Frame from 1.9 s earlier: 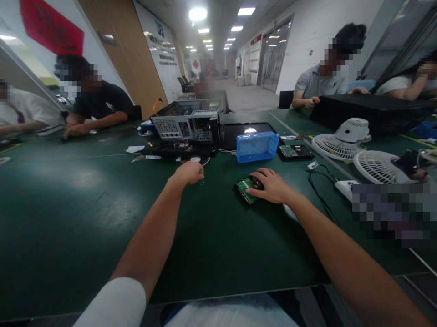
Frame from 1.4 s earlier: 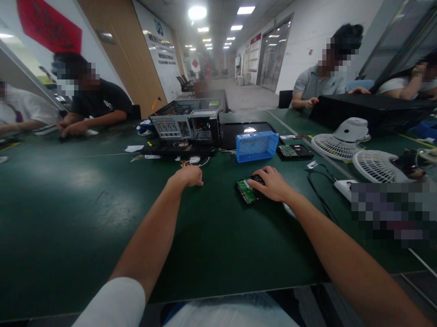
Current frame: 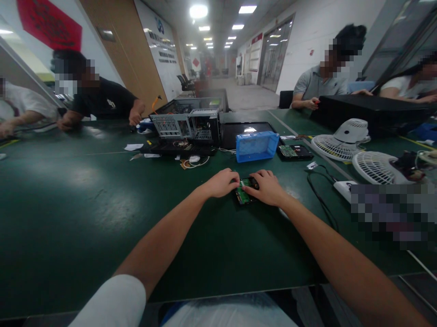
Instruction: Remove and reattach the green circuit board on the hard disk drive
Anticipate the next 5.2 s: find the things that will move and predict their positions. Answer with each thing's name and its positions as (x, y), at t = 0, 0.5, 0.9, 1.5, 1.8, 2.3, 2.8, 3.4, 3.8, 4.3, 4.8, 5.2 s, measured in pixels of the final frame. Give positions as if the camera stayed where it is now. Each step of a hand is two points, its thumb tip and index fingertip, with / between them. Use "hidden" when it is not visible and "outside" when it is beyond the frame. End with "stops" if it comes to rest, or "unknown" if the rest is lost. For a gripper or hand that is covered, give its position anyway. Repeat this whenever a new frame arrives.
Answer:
small dark screwdriver: hidden hidden hidden hidden (232, 159) (233, 160) (234, 160) (236, 164) stops
left hand: (240, 184)/(239, 185) (241, 185)/(239, 186) (239, 183)/(238, 184) (237, 177)/(239, 177) (231, 161)/(238, 147) (238, 166)/(239, 152) (239, 166)/(239, 152) (244, 167)/(245, 154) (241, 168)/(245, 161) (239, 166)/(247, 157) (243, 163)/(247, 157) (240, 162)/(241, 149)
right hand: (244, 187)/(249, 176) (244, 187)/(249, 176) (245, 187)/(250, 176) (245, 187)/(250, 176) (244, 186)/(250, 175) (244, 187)/(250, 175) (245, 186)/(250, 176) (244, 187)/(250, 176) (245, 186)/(251, 175) (247, 183)/(253, 173) (252, 178)/(250, 178) (255, 179)/(250, 178)

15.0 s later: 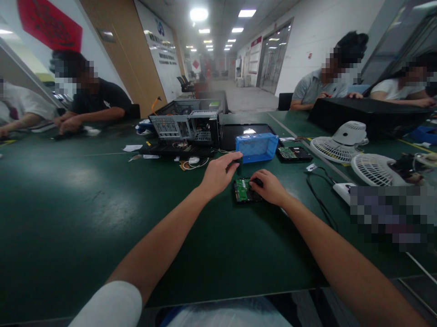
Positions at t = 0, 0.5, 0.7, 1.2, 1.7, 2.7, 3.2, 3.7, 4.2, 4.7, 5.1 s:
left hand: (237, 164)/(244, 155) (244, 168)/(238, 160) (242, 166)/(239, 160) (244, 167)/(239, 160) (239, 164)/(241, 157) (241, 165)/(240, 160) (243, 164)/(237, 160) (236, 161)/(242, 157) stops

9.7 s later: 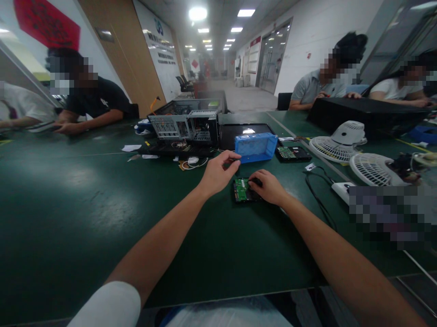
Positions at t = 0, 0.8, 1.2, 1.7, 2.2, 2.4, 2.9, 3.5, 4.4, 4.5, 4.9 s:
left hand: (239, 162)/(242, 158) (239, 161)/(243, 157) (241, 162)/(244, 160) (241, 161)/(243, 159) (240, 159)/(240, 159) (241, 162)/(242, 159) (245, 169)/(245, 161) (245, 165)/(249, 159) (242, 161)/(243, 159) (245, 164)/(245, 161) (246, 168)/(245, 163)

